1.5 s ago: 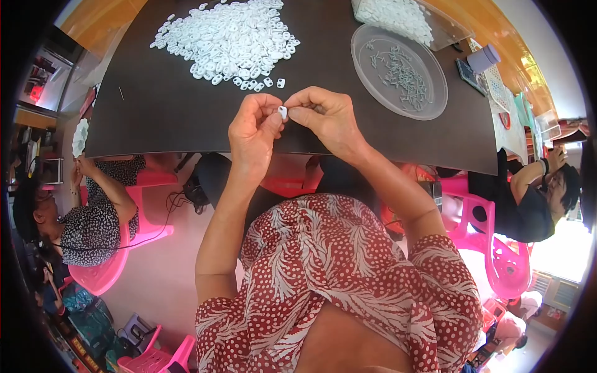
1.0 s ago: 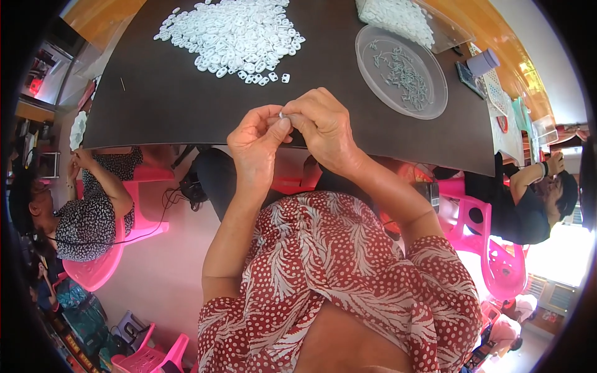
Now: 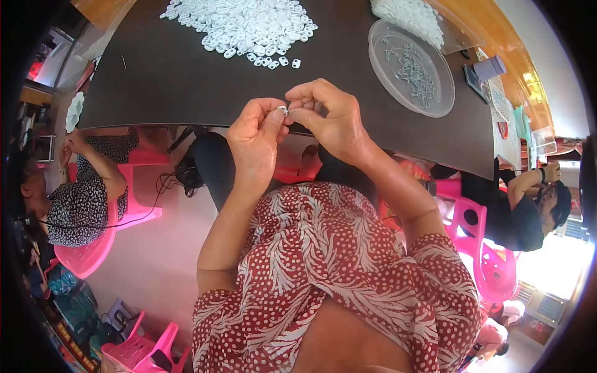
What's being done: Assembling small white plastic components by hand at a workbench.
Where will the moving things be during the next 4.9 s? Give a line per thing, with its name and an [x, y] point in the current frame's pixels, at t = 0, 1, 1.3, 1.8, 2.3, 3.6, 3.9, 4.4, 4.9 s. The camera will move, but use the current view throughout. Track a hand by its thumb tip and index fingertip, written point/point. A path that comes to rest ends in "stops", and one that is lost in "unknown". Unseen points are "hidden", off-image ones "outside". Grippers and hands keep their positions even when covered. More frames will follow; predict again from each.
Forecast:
white plastic two-hole insert: [283, 110] [280, 108] [281, 111] [279, 109] [280, 110] [271, 100] stops
small metal spring: [288, 112] [285, 110] [286, 112] [284, 109] hidden [278, 100] stops
left hand: [282, 108]/[285, 106] [279, 107]/[283, 105] [281, 109]/[284, 108] [278, 110]/[282, 108] [279, 110]/[282, 110] [268, 99]/[272, 97] unknown
right hand: [296, 112]/[294, 99] [293, 110]/[293, 94] [293, 112]/[291, 97] [289, 112]/[288, 100] [291, 113]/[291, 113] [305, 41]/[301, 36] [309, 43]/[304, 37] [319, 47]/[319, 41] [316, 46]/[319, 43]

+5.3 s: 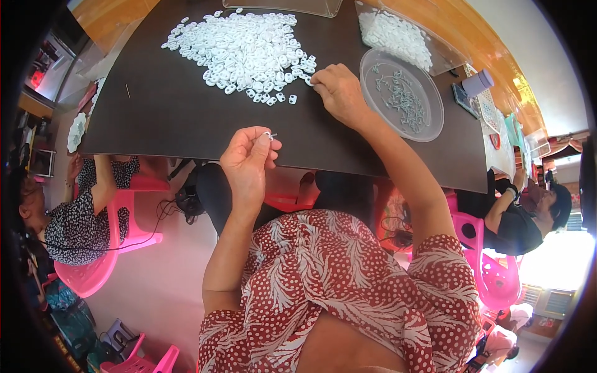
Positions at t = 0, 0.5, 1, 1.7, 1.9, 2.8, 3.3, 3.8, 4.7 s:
white plastic two-hole insert: [268, 135] [268, 135] [274, 129] [267, 130] [268, 128] [281, 136] stops
white oval plastic shell: [309, 81] [313, 85] [294, 91] [291, 88] [295, 87] [290, 123] [288, 127] [283, 131] [279, 133]
left hand: [265, 134]/[268, 130] [265, 132]/[268, 131] [271, 130]/[275, 124] [264, 128]/[267, 125] [264, 127]/[266, 123] [277, 134]/[278, 125] stops
right hand: [318, 85]/[316, 81] [320, 84]/[317, 81] [318, 95]/[318, 92] [293, 91]/[300, 88] [297, 89]/[300, 84] [294, 121]/[289, 118] [293, 123]/[285, 121] [288, 128]/[282, 125] [287, 136]/[285, 132]

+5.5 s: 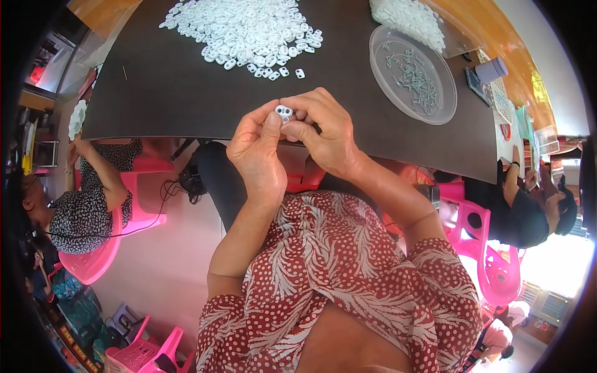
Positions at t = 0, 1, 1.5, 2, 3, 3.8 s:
white oval plastic shell: [284, 111] [287, 116] [288, 117] [290, 122] [357, 68] hidden
white plastic two-hole insert: [299, 74] [299, 74] [299, 74] [299, 74] [299, 74] [297, 49]
left hand: [271, 113]/[275, 102] [277, 121]/[277, 112] [278, 122]/[280, 105] [279, 130]/[279, 113] [291, 86]/[298, 71] [292, 80]/[302, 79]
right hand: [291, 124]/[287, 105] [289, 128]/[292, 107] [290, 130]/[295, 110] [288, 131]/[295, 112] [364, 73]/[366, 65] outside

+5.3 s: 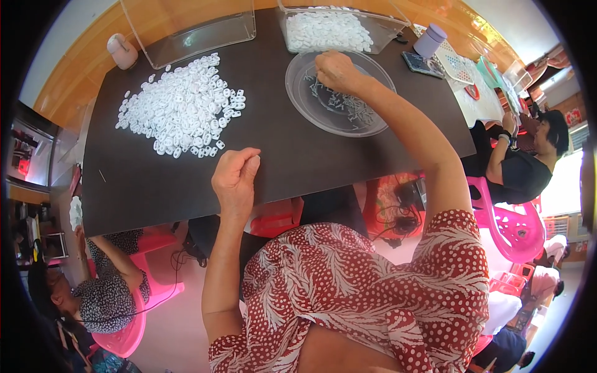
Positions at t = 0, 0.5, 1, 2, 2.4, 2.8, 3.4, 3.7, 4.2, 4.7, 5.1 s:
white plastic two-hole insert: hidden [250, 155] [244, 168] [239, 182] [234, 183] [232, 183] [230, 181] [227, 176] [228, 168] stops
small metal spring: hidden [312, 83] [252, 165] [246, 178] [238, 181] hidden hidden hidden [233, 165] stops
white oval plastic shell: hidden hidden hidden hidden hidden hidden hidden hidden [230, 112] [231, 114] [234, 150]
left hand: [257, 158]/[253, 153] [247, 153]/[248, 148] [243, 167]/[244, 162] [241, 180]/[243, 178] [235, 183]/[237, 179] [233, 183]/[235, 179] [229, 181]/[231, 176] [227, 177]/[229, 172] [226, 169]/[228, 163] stops
right hand: [321, 71]/[322, 70] [316, 83]/[316, 80] [260, 164]/[254, 162] [248, 179]/[247, 171] [243, 178]/[243, 176] [242, 179]/[243, 179] [239, 176]/[241, 176] [236, 172]/[239, 172] [236, 108]/[229, 105] [235, 114]/[230, 107] [236, 149]/[234, 144]

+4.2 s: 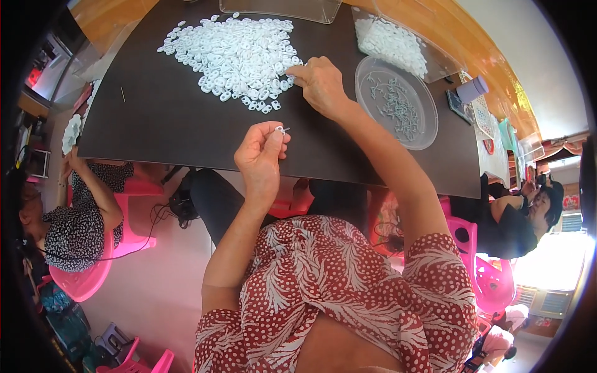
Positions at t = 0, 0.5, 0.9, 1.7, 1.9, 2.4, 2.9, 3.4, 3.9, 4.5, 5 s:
white plastic two-hole insert: [280, 130] [281, 131] [279, 131] [278, 137] [277, 138] [278, 139] [283, 141] [289, 142] [289, 147] [287, 150] [280, 154]
white oval plastic shell: [291, 79] [294, 81] [292, 115] [286, 126] [284, 128] [282, 132] [284, 134] [289, 135] [291, 139] [287, 142] [280, 147]
left hand: [279, 130]/[281, 125] [280, 132]/[281, 126] [279, 132]/[280, 122] [279, 137]/[278, 131] [277, 138]/[278, 131] [279, 138]/[278, 130] [280, 137]/[281, 127] [280, 134]/[283, 127] [283, 144]/[285, 130] [278, 147]/[280, 135] [271, 153]/[273, 139]
right hand: [299, 79]/[293, 72] [298, 82]/[296, 74] [296, 114]/[293, 109] [291, 124]/[288, 119] [288, 126]/[286, 121] [288, 130]/[286, 128] [293, 135]/[287, 131] [295, 147]/[295, 129] [297, 151]/[298, 135] [292, 157]/[292, 137] [286, 159]/[286, 139]

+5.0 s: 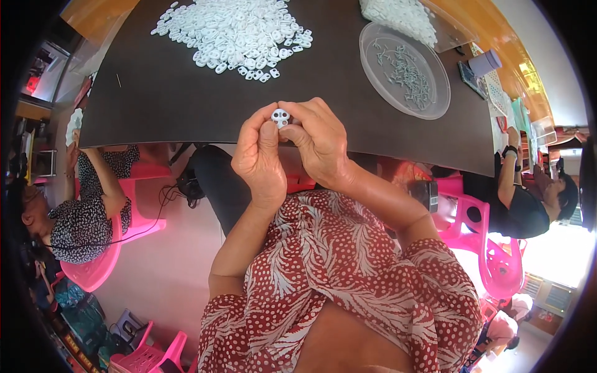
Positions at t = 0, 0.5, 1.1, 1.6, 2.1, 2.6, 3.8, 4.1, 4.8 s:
white plastic two-hole insert: [274, 73] [274, 73] [274, 73] [274, 73] [274, 73] [274, 73] [279, 64] [283, 71] [295, 92]
left hand: [271, 122]/[272, 108] [272, 123]/[274, 110] [277, 123]/[278, 110] [273, 122]/[279, 111] [272, 126]/[275, 115] [267, 124]/[275, 116] [276, 84]/[288, 78] [279, 88]/[289, 79] [294, 91]/[297, 80]
right hand: [288, 129]/[286, 107] [288, 129]/[287, 107] [291, 129]/[290, 109] [289, 128]/[289, 109] [286, 131]/[287, 113] [285, 124]/[284, 111] outside [399, 35]/[398, 32] [391, 43]/[394, 44]

